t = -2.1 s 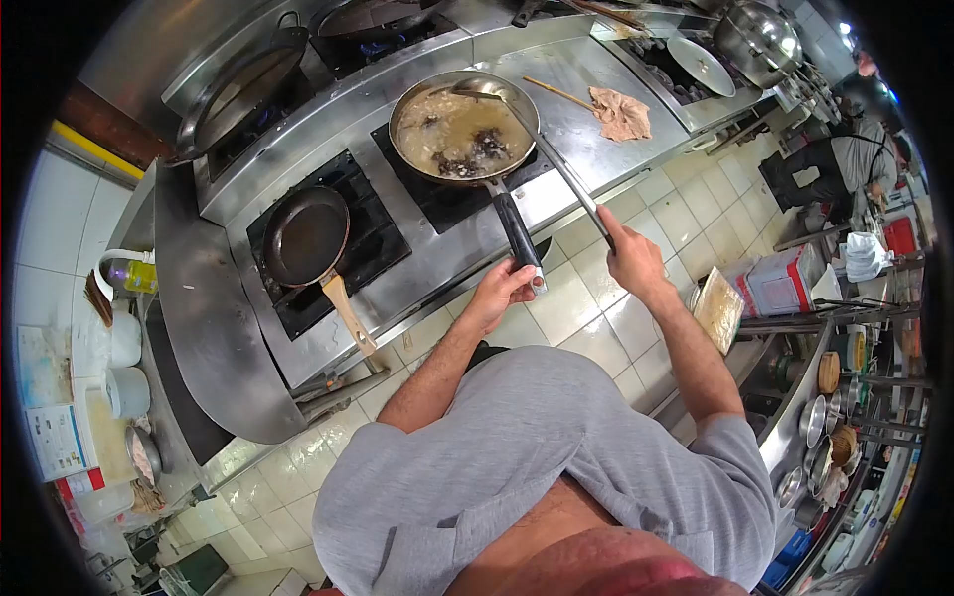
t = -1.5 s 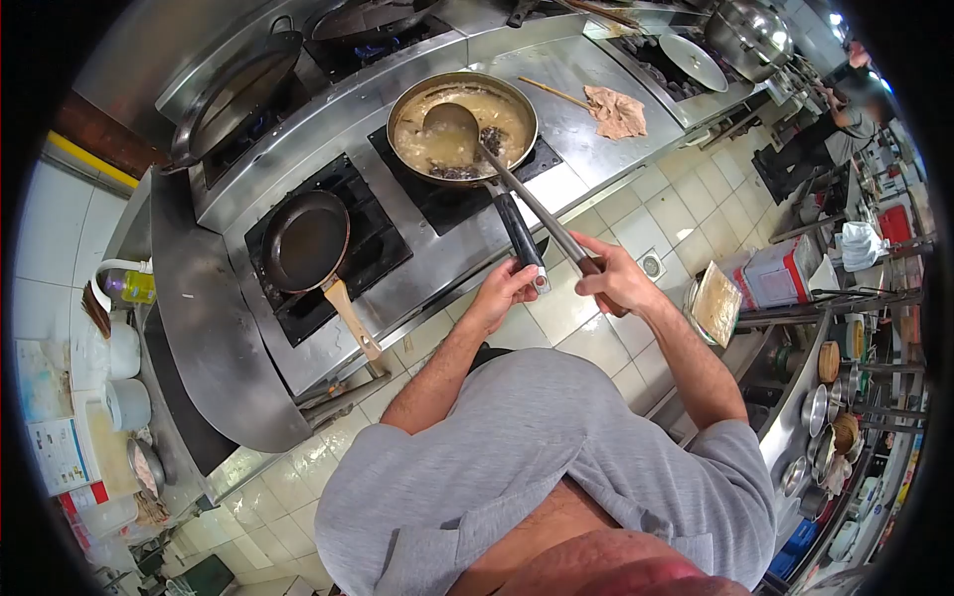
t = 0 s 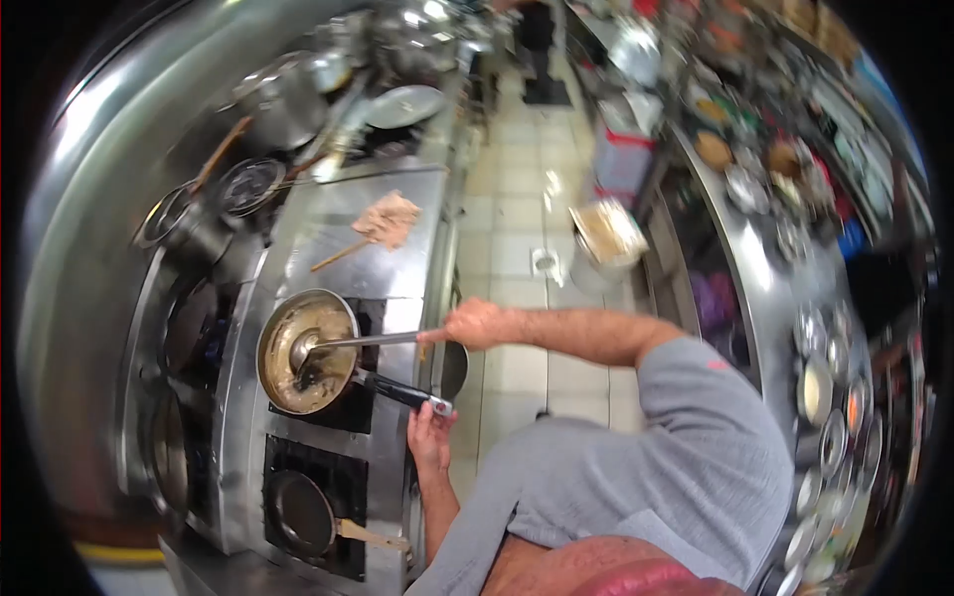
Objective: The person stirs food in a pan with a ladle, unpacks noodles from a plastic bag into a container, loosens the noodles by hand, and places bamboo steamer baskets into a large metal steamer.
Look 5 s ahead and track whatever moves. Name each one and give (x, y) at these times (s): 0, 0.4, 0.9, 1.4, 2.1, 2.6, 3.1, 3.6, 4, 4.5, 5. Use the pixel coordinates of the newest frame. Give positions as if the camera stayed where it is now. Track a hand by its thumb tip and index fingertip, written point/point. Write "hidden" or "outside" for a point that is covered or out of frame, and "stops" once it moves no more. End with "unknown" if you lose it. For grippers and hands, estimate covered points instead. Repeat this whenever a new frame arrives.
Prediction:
long metal ladle with wooden handle: (362, 341) (375, 357) (369, 369) hidden hidden hidden hidden hidden hidden hidden hidden
bucket with plastic-wrapped cardboard cover: (608, 235) (608, 235) (608, 235) (608, 235) (608, 235) (608, 235) (608, 235) (608, 235) (608, 235) (608, 235) (579, 206)
translucent plastic bin: hidden hidden hidden hidden hidden hidden (651, 220) (651, 220) (651, 227) (641, 238) (639, 238)
small white square container: hidden hidden hidden hidden hidden hidden hidden hidden (658, 234) (634, 243) (629, 237)
left hand: (427, 404)/(431, 403) (434, 411)/(466, 401) (538, 386)/(535, 392) (569, 276)/(565, 282) (619, 264)/(617, 267) (608, 218)/(604, 222) (636, 217)/(634, 222) (663, 224)/(657, 233) (654, 232)/(648, 239) (626, 241)/(621, 243) (588, 213)/(571, 228)
right hand: (462, 336)/(420, 339) (482, 368)/(455, 341) (644, 322)/(642, 314) (664, 331)/(667, 331) (665, 278)/(666, 278) (661, 281)/(665, 282) (647, 222)/(651, 226) (660, 228)/(669, 240) (664, 235)/(671, 247) (663, 248)/(673, 249) (643, 253)/(649, 260)

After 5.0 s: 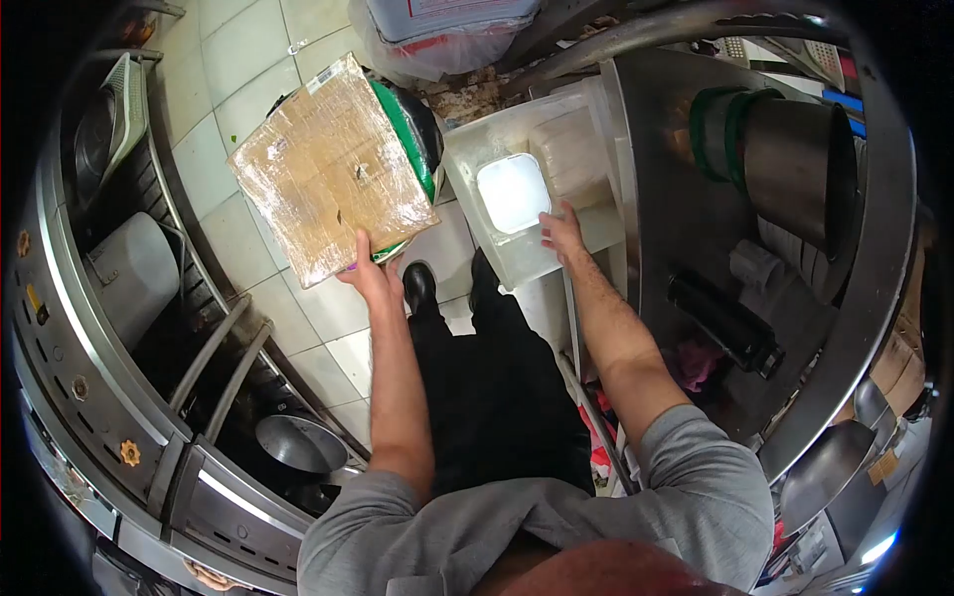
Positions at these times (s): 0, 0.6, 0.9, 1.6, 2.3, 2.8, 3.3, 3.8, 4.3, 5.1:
bucket with plastic-wrapped cardboard cover: (334, 171) (305, 163) (294, 172) stops
clear plastic bag of noodles: (571, 161) (571, 161) (566, 157) (547, 245) (409, 414) outside outside outside outside outside
left hand: (358, 235)/(339, 253) (295, 236)/(265, 251) (459, 255)/(427, 225) (492, 293)/(481, 260) (374, 480)/(361, 469) outside outside outside stops
right hand: (543, 215)/(558, 207) (576, 179)/(575, 188) (579, 175)/(577, 173) (575, 297)/(560, 271) (465, 427)/(436, 409) outside outside outside outside outside

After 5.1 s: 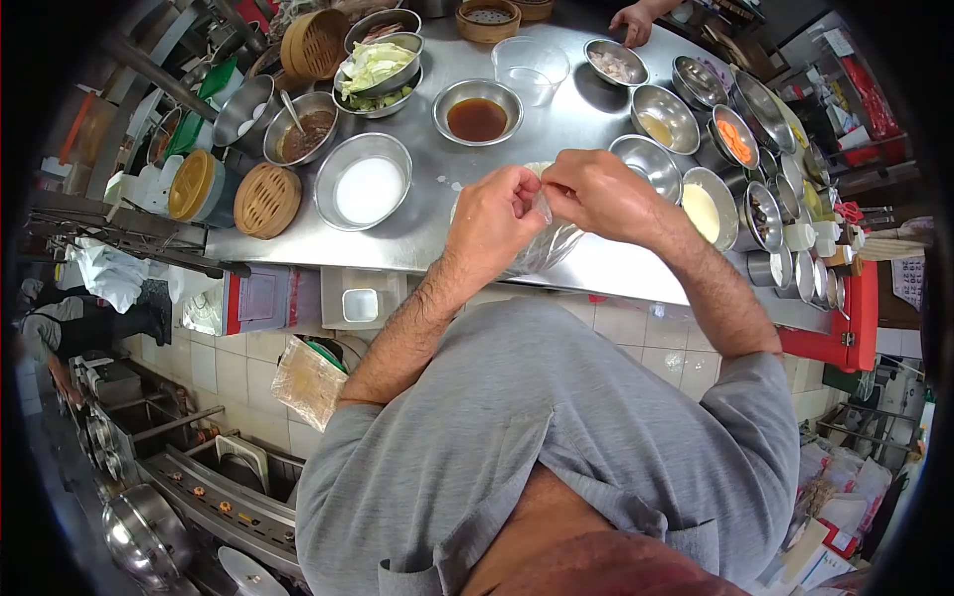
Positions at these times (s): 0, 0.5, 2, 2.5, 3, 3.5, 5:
clear plastic bag of noodles: (534, 231) (532, 244) (539, 245) (546, 244) (574, 236) (574, 237) (550, 226)
left hand: (538, 207)/(531, 189) (549, 216)/(547, 195) (556, 211)/(556, 197) (561, 216)/(563, 205) (564, 207)/(561, 196) (572, 220)/(576, 190) (539, 261)/(558, 257)
right hand: (556, 192)/(554, 184) (562, 203)/(568, 197) (574, 208)/(581, 205) (572, 205)/(582, 202) (589, 186)/(587, 193) (594, 208)/(579, 191) (579, 244)/(562, 247)

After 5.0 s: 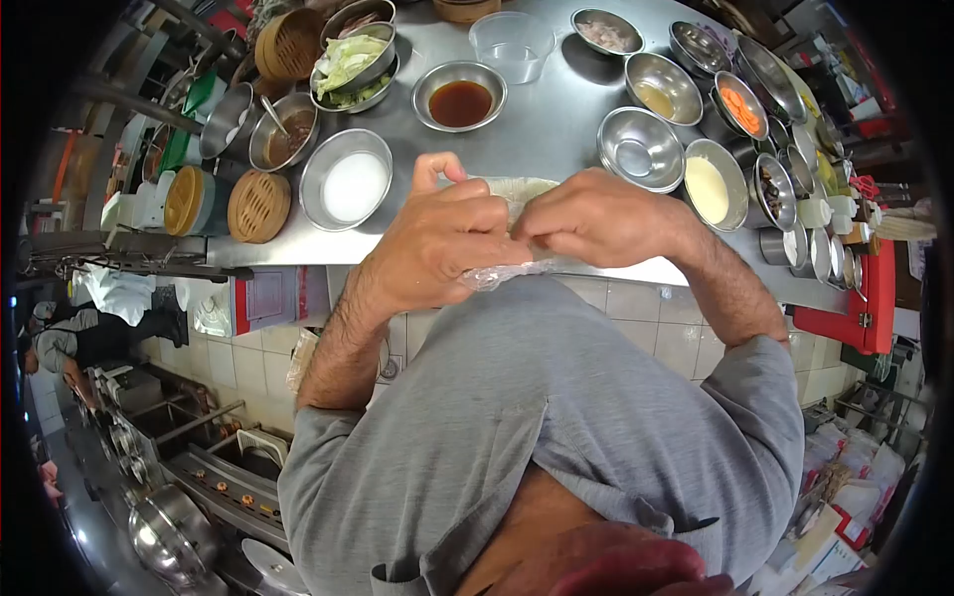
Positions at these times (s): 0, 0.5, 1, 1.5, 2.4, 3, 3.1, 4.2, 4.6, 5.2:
clear plastic bag of noodles: (514, 223) (492, 223) (498, 215) (475, 211) (495, 220) (499, 215) (502, 213) (324, 481) (358, 487) (371, 414)
bundle of pale noodles: hidden hidden hidden (535, 206) (567, 126) (616, 31) (630, 15) (311, 214) (334, 294) (374, 256)
left hand: (504, 263)/(522, 259) (479, 297)/(486, 297) (469, 314)/(472, 309) (471, 300)/(456, 283) (495, 269)/(482, 252) (507, 252)/(488, 242) (506, 248)/(484, 236) (303, 505)/(313, 502) (349, 509)/(360, 509) (380, 430)/(384, 432)
right hand: (548, 241)/(532, 245) (549, 250)/(537, 228) (489, 269)/(462, 255) (522, 229)/(500, 179) (497, 146)/(477, 108) outside unknown

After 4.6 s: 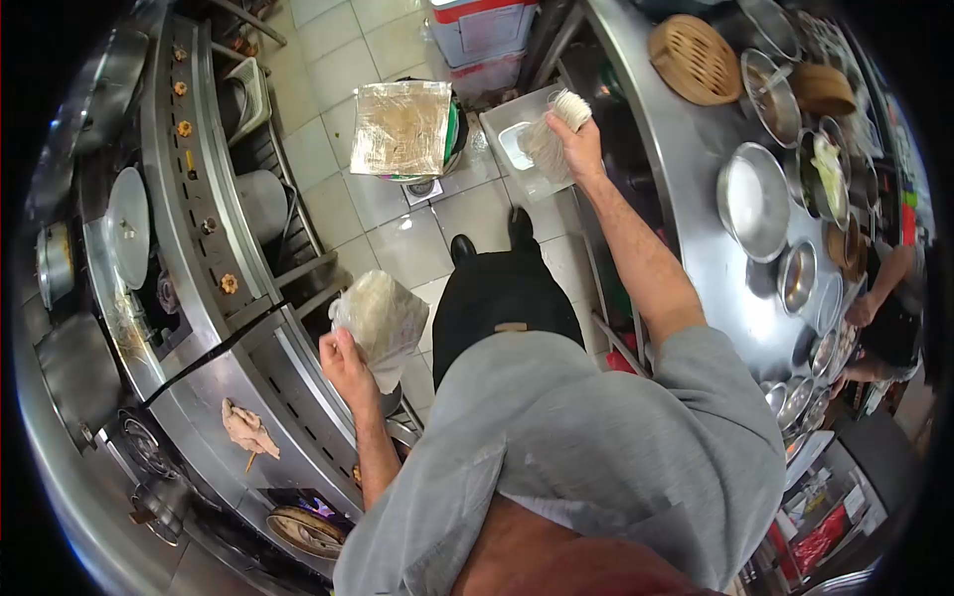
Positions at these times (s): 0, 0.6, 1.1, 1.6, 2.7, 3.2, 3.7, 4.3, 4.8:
clear plastic bag of noodles: (380, 320) (443, 240) (422, 193) (611, 410) (790, 479) (789, 510) (727, 534) (431, 329) (373, 362)
bundle of pale noodles: hidden hidden hidden hidden (795, 406) (830, 487) (809, 527) (553, 157) (526, 153)
left hand: (338, 330)/(348, 342) (445, 280)/(445, 286) (470, 261)/(453, 255) (672, 526)/(689, 514) (764, 494)/(777, 482) (774, 500)/(784, 491) (714, 516)/(717, 515) (448, 362)/(433, 366) (409, 371)/(403, 383)
right hand: (548, 116)/(554, 104) (537, 120)/(541, 108) (455, 250)/(444, 248) (633, 410)/(643, 383) (790, 444)/(819, 420) (830, 510)/(858, 494) unknown

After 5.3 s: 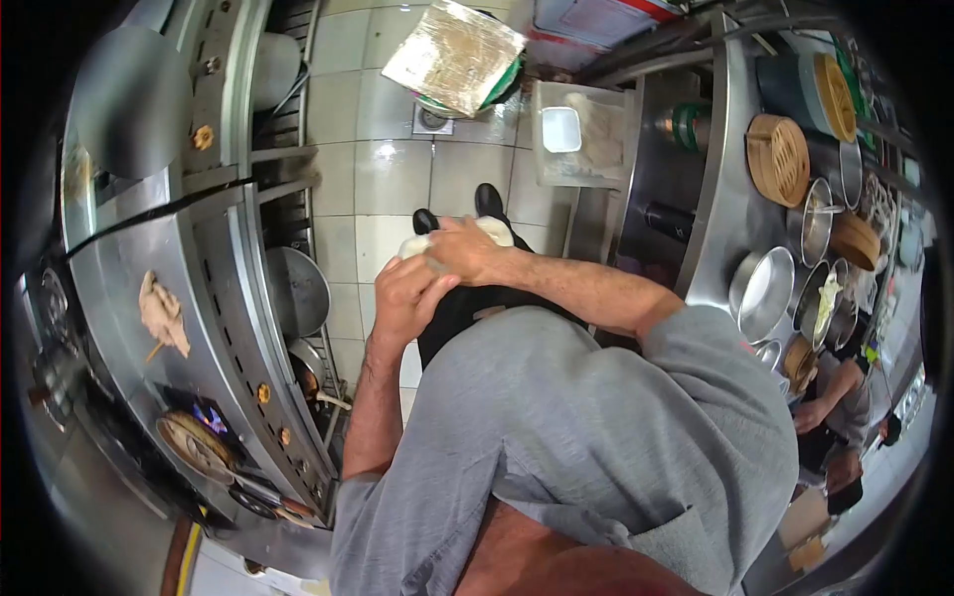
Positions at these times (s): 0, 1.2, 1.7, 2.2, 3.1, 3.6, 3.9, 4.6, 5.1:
small white square container: (560, 130) (560, 130) (560, 130) (560, 130) (560, 130) (581, 113) (553, 96) (491, 192) (382, 370)
clear plastic bag of noodles: (459, 241) (472, 163) (462, 157) (577, 91) (610, 122) (610, 122) (610, 122) hidden hidden
bundle of pale noodles: (599, 131) (594, 109) (593, 125) (591, 131) (586, 143) (599, 144) (616, 116) (495, 203) (381, 323)
left hand: (458, 282)/(440, 283) (459, 190)/(458, 186) (426, 166)/(422, 164) (558, 83)/(559, 86) (595, 129)/(595, 110) (574, 95)/(579, 91) (535, 82)/(538, 70) (476, 211)/(478, 199) (395, 378)/(382, 368)
right hand: (445, 276)/(435, 260) (593, 128)/(601, 111) (591, 148)/(605, 133) (576, 147)/(593, 135) (577, 152)/(590, 157) (593, 150)/(602, 148) (608, 143)/(612, 130) (491, 165)/(491, 161) (373, 291)/(379, 280)

